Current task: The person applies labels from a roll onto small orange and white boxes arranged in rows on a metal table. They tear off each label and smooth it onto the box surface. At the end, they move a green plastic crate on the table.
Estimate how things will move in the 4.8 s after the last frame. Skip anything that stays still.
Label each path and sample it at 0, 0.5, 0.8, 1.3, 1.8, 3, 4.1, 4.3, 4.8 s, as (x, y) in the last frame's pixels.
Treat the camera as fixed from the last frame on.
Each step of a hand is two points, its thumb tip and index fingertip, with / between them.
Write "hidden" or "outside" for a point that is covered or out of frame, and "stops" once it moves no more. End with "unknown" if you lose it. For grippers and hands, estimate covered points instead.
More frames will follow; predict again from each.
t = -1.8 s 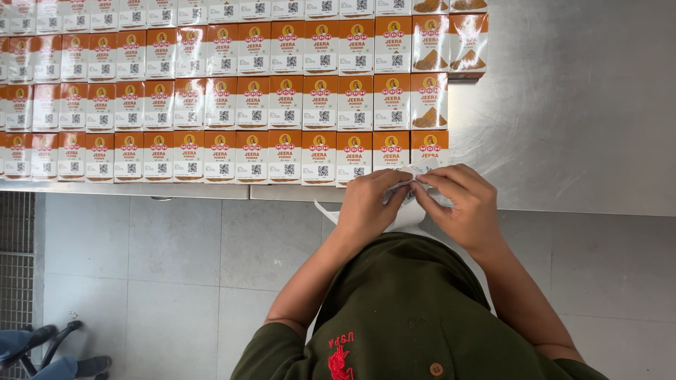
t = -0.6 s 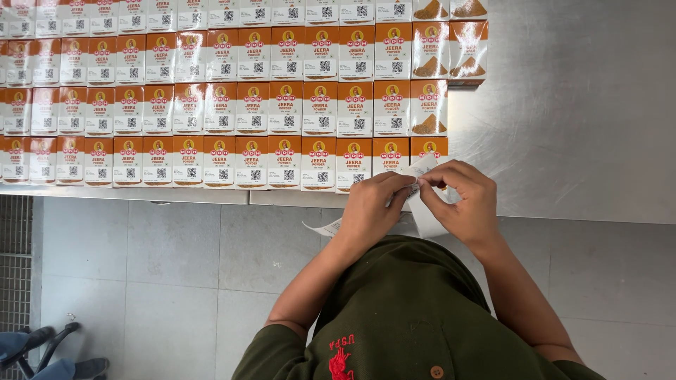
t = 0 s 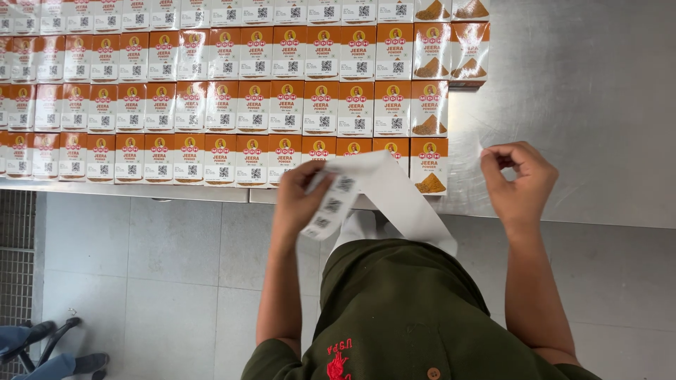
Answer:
white strip of QR labels: (364, 179) (210, 226) (201, 220) (376, 215) (396, 197) (360, 177) (380, 120) (384, 119) (390, 117)
white QR code label: (483, 148) (471, 143) (454, 155) (455, 153) (451, 146) (430, 106) (425, 45) stops
left hand: (331, 177)/(330, 167) (168, 196)/(176, 185) (276, 175)/(270, 176) (422, 164)/(418, 160) (440, 147)/(440, 149) (409, 106)/(401, 107) (408, 50)/(402, 54) stops
right hand: (484, 152)/(486, 152) (479, 151)/(481, 152) (463, 158)/(466, 157) (458, 161)/(465, 161) (449, 163)/(457, 162) (451, 117)/(451, 113) (442, 49)/(445, 51) stops

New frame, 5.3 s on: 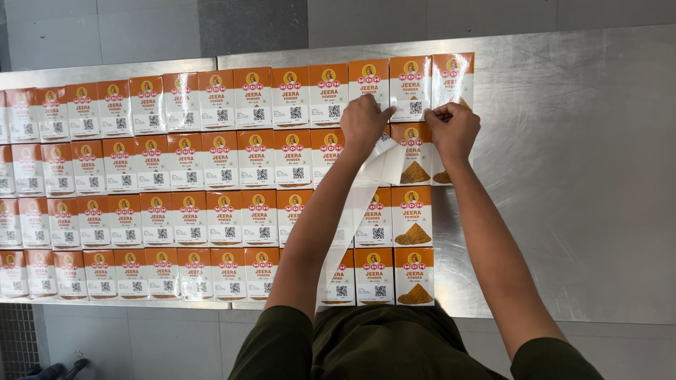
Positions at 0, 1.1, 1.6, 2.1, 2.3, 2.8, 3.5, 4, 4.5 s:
white strip of QR labels: (375, 177) (382, 241) (371, 254) (374, 259) (372, 263) (380, 287) (376, 330) (382, 323) (377, 333)
white QR code label: (410, 109) (410, 97) (421, 90) (408, 115) stops
white QR code label: hidden hidden hidden hidden hidden (389, 267) (398, 298) (391, 313) (397, 312)
left hand: (394, 110)/(377, 115) (369, 193)/(363, 205) (343, 220)/(340, 233) (352, 221)/(351, 233) (341, 213)/(352, 219) (363, 259)/(368, 247) (382, 306)/(377, 288) (380, 329)/(383, 326) (383, 325)/(384, 315)
right hand: (428, 112)/(433, 114) (404, 156)/(419, 137) (385, 112)/(402, 78) (379, 141)/(406, 97) (377, 273)/(384, 224) (404, 282)/(404, 278) (390, 335)/(393, 332) (394, 336)/(393, 334) (410, 319)/(413, 321)

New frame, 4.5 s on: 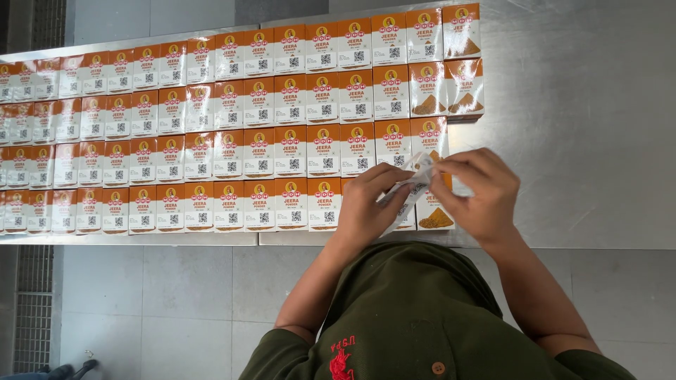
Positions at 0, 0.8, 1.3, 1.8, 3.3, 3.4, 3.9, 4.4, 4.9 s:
white strip of QR labels: (405, 192) (322, 197) (377, 214) (389, 207) (381, 191) (381, 191) (378, 196) stops
white QR code label: (423, 166) (481, 141) (437, 151) (418, 148) (421, 117) (420, 114) (421, 108) stops
left hand: (410, 187)/(410, 175) (284, 169)/(295, 157) (408, 167)/(407, 167) (412, 152)/(411, 158) (407, 129)/(398, 134) (407, 127)/(398, 131) (407, 123)/(399, 127) (407, 123)/(400, 126) (410, 125)/(391, 127)
right hand: (434, 172)/(437, 165) (498, 145)/(499, 140) (442, 158)/(445, 152) (421, 173)/(430, 170) (436, 127)/(441, 125) (437, 124)/(441, 123) (435, 120)/(440, 120) (434, 120)/(439, 120) (436, 121)/(442, 124)

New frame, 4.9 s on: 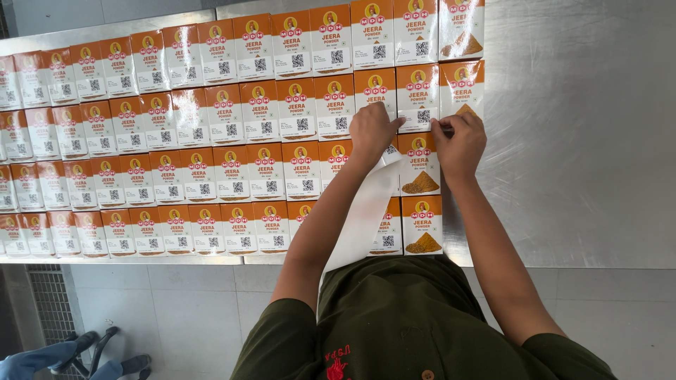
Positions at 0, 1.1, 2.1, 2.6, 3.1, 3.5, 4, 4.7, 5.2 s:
white strip of QR labels: (370, 203) (377, 194) (367, 227) (374, 264) (376, 275) (377, 277) (383, 271) (385, 274) (371, 255)
white QR code label: hidden hidden (376, 195) (390, 227) (391, 233) (390, 234) (396, 232) (396, 233) (413, 226)
left hand: (404, 121)/(383, 122) (402, 123)/(377, 135) (363, 214)/(362, 196) (382, 247)/(382, 236) (376, 253)/(383, 246) (377, 253)/(383, 246) (379, 252)/(388, 246) (380, 253)/(391, 247) (370, 242)/(368, 232)
right hand: (433, 122)/(440, 126) (418, 158)/(438, 121) (411, 224)/(410, 203) (389, 246)/(388, 240) (394, 249)/(393, 244) (392, 251)/(393, 248) (397, 246)/(400, 244) (398, 246)/(403, 247) (434, 226)/(438, 225)

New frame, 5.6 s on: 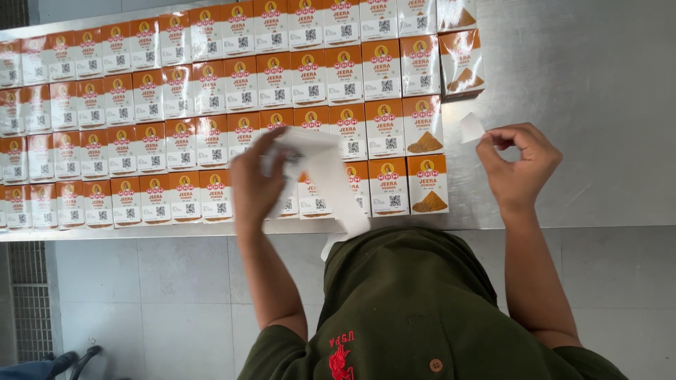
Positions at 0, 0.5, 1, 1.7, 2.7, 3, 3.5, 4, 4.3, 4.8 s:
white strip of QR labels: (322, 164) (330, 222) (365, 230) (372, 203) (370, 194) (378, 185) stops
white QR code label: (471, 129) (457, 145) (437, 150) (415, 147) (412, 141) (413, 131) (412, 129) (412, 130) (413, 131) (415, 136)
left hand: (282, 154)/(285, 127) (339, 179)/(340, 167) (393, 190)/(394, 184) (395, 160)/(392, 161) (394, 150)/(390, 151) (397, 140)/(393, 142) (397, 141)/(392, 143) (398, 142)/(392, 144) (399, 144)/(388, 146) (399, 145)/(384, 146)
right hand: (486, 135)/(489, 138) (454, 156)/(457, 154) (430, 167)/(436, 168) (428, 161)/(435, 153) (433, 145)/(433, 148) (432, 135)/(435, 137) stops

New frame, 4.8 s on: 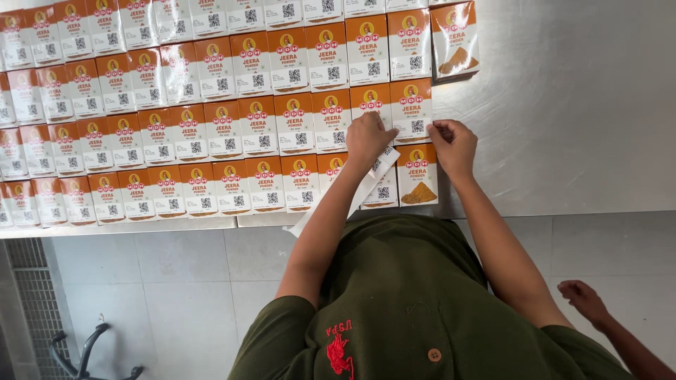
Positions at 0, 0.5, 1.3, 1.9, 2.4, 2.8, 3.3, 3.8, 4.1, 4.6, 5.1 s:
white strip of QR labels: (377, 172) (368, 176) (379, 185) (380, 190) (390, 184) (391, 185) (392, 189) (392, 191) (389, 195) (368, 193) (330, 209)
white QR code label: hidden hidden (390, 169) (393, 173) (396, 173) (396, 175) (397, 177) (397, 180) (403, 186) (419, 163) (445, 152)
left hand: (395, 133)/(379, 135) (383, 126)/(369, 141) (370, 148)/(369, 140) (387, 181)/(384, 169) (390, 185)/(392, 177) (389, 185)/(392, 180) (391, 186)/(392, 178) (390, 189)/(393, 181) (390, 191)/(393, 181) (356, 178)/(356, 168) (285, 169)/(290, 174)
right hand: (430, 125)/(433, 125) (434, 146)/(439, 156) (411, 182)/(411, 174) (404, 182)/(406, 173) (400, 185)/(402, 176) (400, 185)/(402, 179) (404, 184)/(408, 177) (403, 186)/(404, 180) (413, 177)/(414, 173) (442, 155)/(443, 152) (456, 153)/(459, 151)

